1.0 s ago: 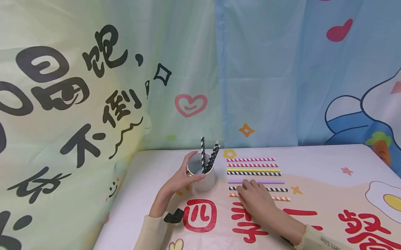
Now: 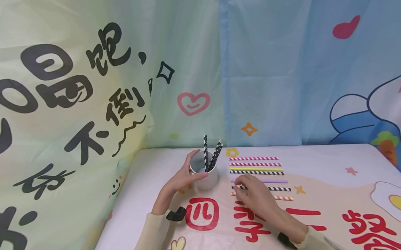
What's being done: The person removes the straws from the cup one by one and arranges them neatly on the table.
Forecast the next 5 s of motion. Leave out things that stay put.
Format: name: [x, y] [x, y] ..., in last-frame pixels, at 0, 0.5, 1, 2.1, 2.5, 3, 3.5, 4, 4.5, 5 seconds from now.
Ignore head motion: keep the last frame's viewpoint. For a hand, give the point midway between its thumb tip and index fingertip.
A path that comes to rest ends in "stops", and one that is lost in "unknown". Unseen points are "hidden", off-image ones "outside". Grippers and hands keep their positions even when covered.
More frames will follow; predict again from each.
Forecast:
black straw with white pattern: [215, 157] [215, 157] [215, 157] [217, 156] [220, 155] [224, 153] [229, 153] [232, 150] [239, 150] [247, 152]
right hand: [237, 186] [225, 166] [219, 160] [221, 157] [224, 155] [229, 152] [234, 151] [237, 150] [243, 150] [251, 152]

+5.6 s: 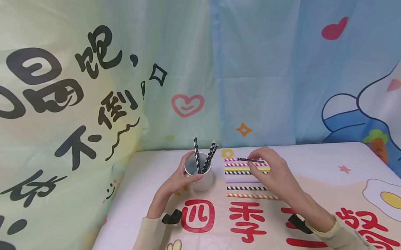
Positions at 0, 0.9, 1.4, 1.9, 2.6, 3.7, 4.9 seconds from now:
black straw with white pattern: [251, 160] [263, 164] [274, 162] [280, 161] [291, 158] [302, 158] [302, 158]
right hand: [252, 161] [265, 164] [274, 162] [279, 162] [288, 159] [296, 157] [296, 157]

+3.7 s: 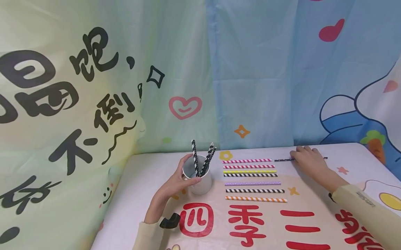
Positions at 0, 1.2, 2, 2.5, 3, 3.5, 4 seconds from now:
right hand: [294, 158] [295, 159] [295, 160] [283, 163] [261, 167] [241, 171] [225, 167]

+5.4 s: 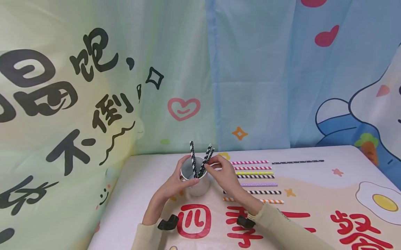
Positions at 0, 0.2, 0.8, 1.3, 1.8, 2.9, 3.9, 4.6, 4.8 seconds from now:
black straw with small white dots: [206, 161] [207, 162] [210, 160] [216, 157] [224, 155] [250, 148] [260, 161] [270, 166] [277, 166]
right hand: [211, 163] [211, 163] [215, 159] [221, 155] [230, 152] [255, 147] [260, 161] [268, 166] [274, 167]

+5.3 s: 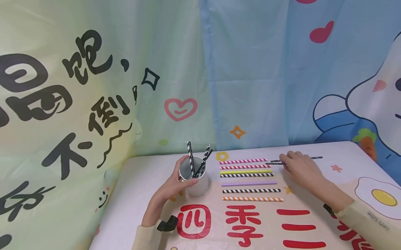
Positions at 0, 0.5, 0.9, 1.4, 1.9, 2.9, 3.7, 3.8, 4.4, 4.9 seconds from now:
black straw with small white dots: [289, 164] [298, 167] stops
right hand: [283, 164] [290, 164] [290, 164] [290, 163] [291, 162] [278, 164] [245, 171] [242, 170] [220, 166] [210, 163]

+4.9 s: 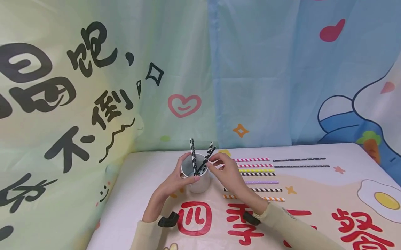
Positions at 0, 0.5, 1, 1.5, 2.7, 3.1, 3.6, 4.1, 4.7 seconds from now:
black straw with large white marks: [206, 160] [206, 159] [205, 160] [205, 161] [217, 154] [224, 151] [234, 148] [242, 152] [251, 160]
right hand: [212, 161] [210, 160] [210, 161] [211, 161] [223, 153] [229, 151] [238, 149] [246, 153] [254, 160]

